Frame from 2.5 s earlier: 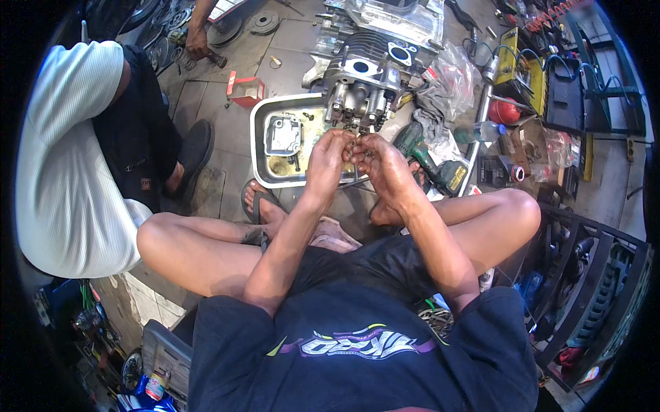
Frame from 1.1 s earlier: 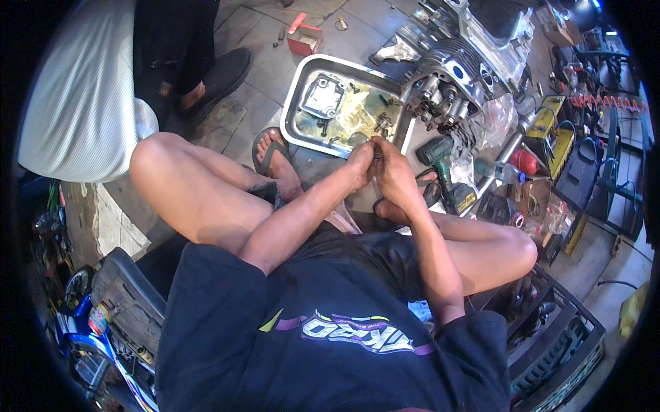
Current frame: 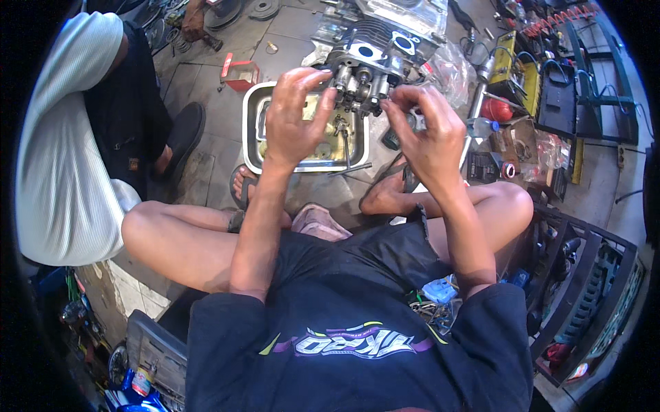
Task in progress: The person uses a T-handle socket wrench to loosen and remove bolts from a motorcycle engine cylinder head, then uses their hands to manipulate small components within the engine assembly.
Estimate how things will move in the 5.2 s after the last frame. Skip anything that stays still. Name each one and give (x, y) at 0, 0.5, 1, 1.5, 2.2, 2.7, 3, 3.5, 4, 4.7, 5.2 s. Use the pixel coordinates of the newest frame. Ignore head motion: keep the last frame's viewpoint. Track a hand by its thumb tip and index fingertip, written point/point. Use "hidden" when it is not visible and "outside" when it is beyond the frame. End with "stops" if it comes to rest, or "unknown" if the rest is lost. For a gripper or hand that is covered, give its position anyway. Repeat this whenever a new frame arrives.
T-handle socket wrench: (348, 157) (348, 157) (348, 157) (348, 157) (352, 146) (344, 159) (344, 156) (325, 147) (326, 137) (321, 142) (330, 144)
left hand: (330, 91)/(327, 74) (342, 100)/(336, 87) (343, 97)/(333, 88) (343, 95)/(335, 88) (307, 97)/(309, 89) (343, 132)/(353, 139) (349, 127)/(359, 131) (336, 114)/(351, 117) (291, 100)/(314, 102) (239, 158)/(265, 162) (261, 169)/(280, 167)
right hand: (387, 110)/(399, 100) (376, 111)/(385, 104) (377, 121)/(374, 108) (371, 129)/(365, 120) (349, 162)/(351, 157) (334, 184)/(339, 171) (329, 196)/(330, 186) (322, 181)/(312, 177) (308, 179)/(298, 185) (297, 186)/(300, 178) (309, 201)/(308, 170)

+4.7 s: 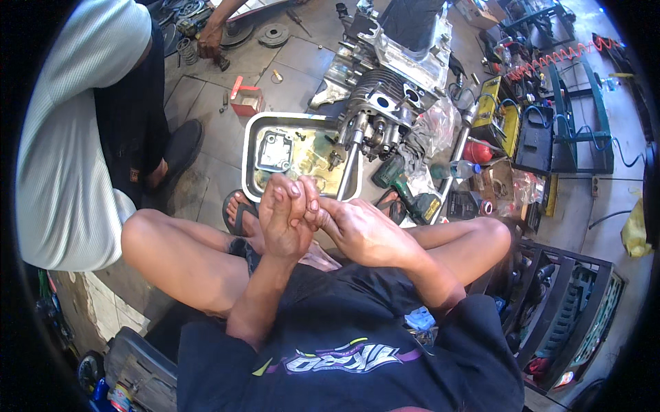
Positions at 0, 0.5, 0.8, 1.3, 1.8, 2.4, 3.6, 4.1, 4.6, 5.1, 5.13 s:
T-handle socket wrench: (345, 180) (349, 182) (344, 182) (349, 170) (340, 176) (347, 174) (349, 180) (347, 185) (348, 195) stops
left hand: (274, 186)/(295, 193) (281, 198)/(298, 198) (292, 206)/(302, 202) (340, 229)/(361, 231) (320, 205)/(321, 194) (310, 209)/(310, 198) (313, 210)/(311, 193) (315, 198)/(285, 180) (360, 249)/(365, 226) (320, 242)/(320, 222) (314, 237)/(314, 217)
right hand: (320, 218)/(319, 210) (328, 231)/(329, 204) (310, 241)/(330, 222) (243, 220)/(265, 203) (346, 215)/(351, 206) (336, 204)/(352, 187) (348, 228)/(362, 206) (348, 194)/(354, 189) (353, 169)/(341, 175) stops

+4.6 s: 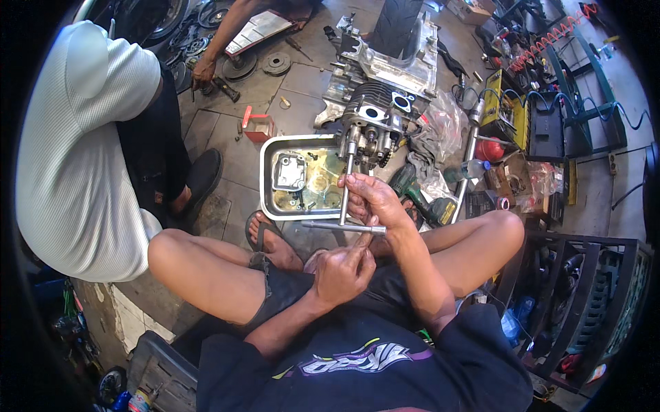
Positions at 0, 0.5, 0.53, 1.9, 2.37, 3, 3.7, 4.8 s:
T-handle socket wrench: (344, 201) (343, 201) (342, 200) (340, 220) (333, 226) (333, 227) (325, 234) (311, 245)
left hand: (365, 252)/(367, 230) (326, 248)/(323, 228) (321, 244)/(318, 225) (349, 161)/(341, 146) (349, 154)/(340, 152) (350, 146)/(343, 145) (350, 143)/(341, 148) (321, 177)/(317, 172)
right hand: (349, 177)/(339, 184) (350, 173)/(340, 184) (350, 173)/(340, 184) (336, 211)/(342, 224) (331, 216)/(332, 221) (331, 215)/(331, 216) (327, 217)/(326, 215) (309, 254)/(316, 252)

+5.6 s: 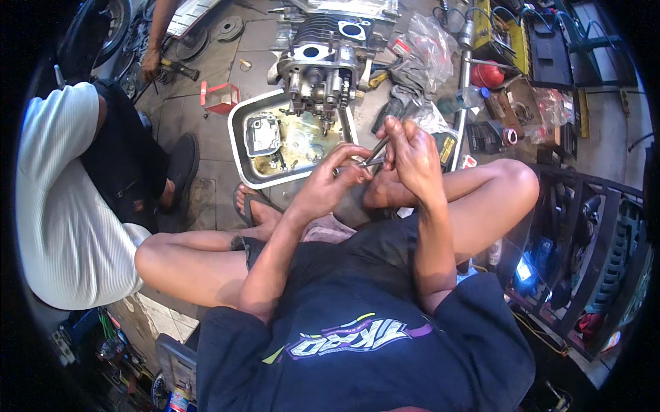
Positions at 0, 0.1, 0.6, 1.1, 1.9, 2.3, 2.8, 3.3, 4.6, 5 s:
T-handle socket wrench: (375, 154) (374, 154) (383, 154) (400, 105) (377, 89) (397, 79) (428, 78) (427, 78) (359, 79) (345, 95)
left hand: (362, 168)/(366, 156) (372, 168)/(371, 156) (353, 145)/(363, 140) (363, 128)/(370, 115) (355, 105)/(374, 115) (358, 89)/(378, 98) (429, 86)/(405, 79) (418, 81)/(403, 78) (360, 108)/(356, 124) (362, 106)/(363, 119)
right hand: (390, 119)/(385, 140) (395, 113)/(385, 136) (429, 144)/(418, 144) (422, 118)/(437, 113) (406, 91)/(400, 76) (487, 18)/(449, 29) (490, 34)/(448, 37) (543, 79)/(511, 34) outside/(360, 26) (231, 31)/(271, 31)

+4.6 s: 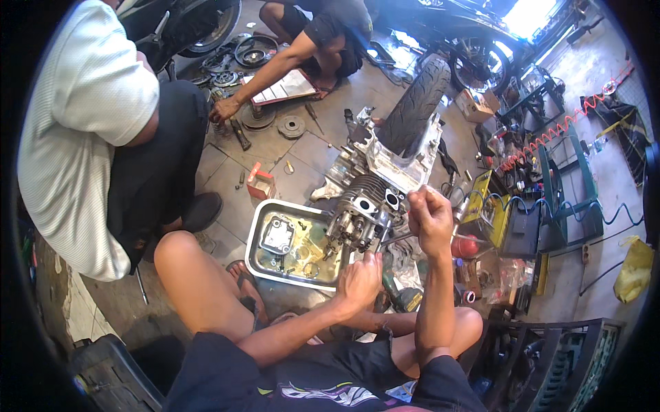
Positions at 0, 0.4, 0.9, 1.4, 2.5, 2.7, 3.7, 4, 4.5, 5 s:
T-handle socket wrench: (393, 240) (380, 246) (382, 256) (382, 260) (380, 244) (378, 247) (370, 260) (362, 257) (359, 249) (360, 247)
left hand: (380, 256)/(370, 265) (382, 255)/(375, 263) (372, 269)/(372, 283) (357, 262)/(356, 276) (361, 252)/(365, 264) (355, 252)/(360, 263) (353, 257)/(353, 269) (359, 255)/(355, 262) (361, 254)/(354, 259) (364, 254)/(352, 260)
right hand: (411, 192)/(412, 212) (346, 173)/(363, 187) (438, 218)/(431, 228) (434, 257)/(427, 268) (506, 252)/(495, 229) (425, 214)/(423, 188) (389, 254)/(389, 252) (368, 265)/(362, 271) (355, 260)/(345, 257) (349, 262)/(347, 254)

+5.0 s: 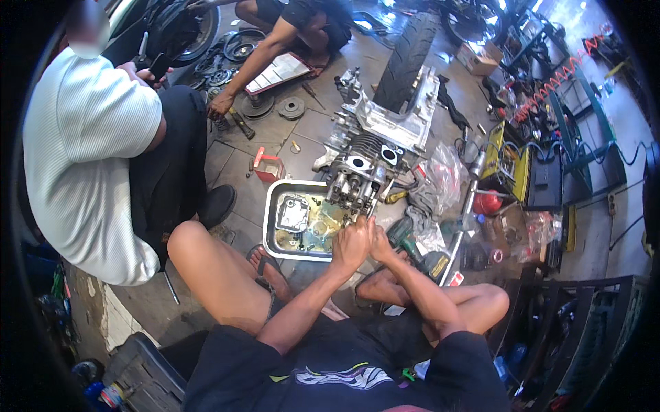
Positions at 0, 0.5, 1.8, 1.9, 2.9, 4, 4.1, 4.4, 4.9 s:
T-handle socket wrench: (370, 213) (374, 216) (395, 220) (396, 221) (381, 200) (386, 194) (383, 194) (374, 195) (394, 231)
left hand: (373, 219)/(362, 228) (368, 217)/(361, 228) (377, 224)/(379, 235) (378, 220)/(378, 229) (379, 210)/(373, 209) (378, 215)/(372, 212) (379, 214)/(373, 212) (379, 213)/(373, 211) (377, 231)/(374, 231)
right hand: (363, 230)/(361, 224) (382, 226)/(391, 229) (419, 230)/(423, 227) (417, 237)/(418, 231) (382, 228)/(381, 230) (404, 189)/(412, 175) (394, 188)/(401, 172) (354, 175)/(367, 155) (415, 246)/(416, 240)

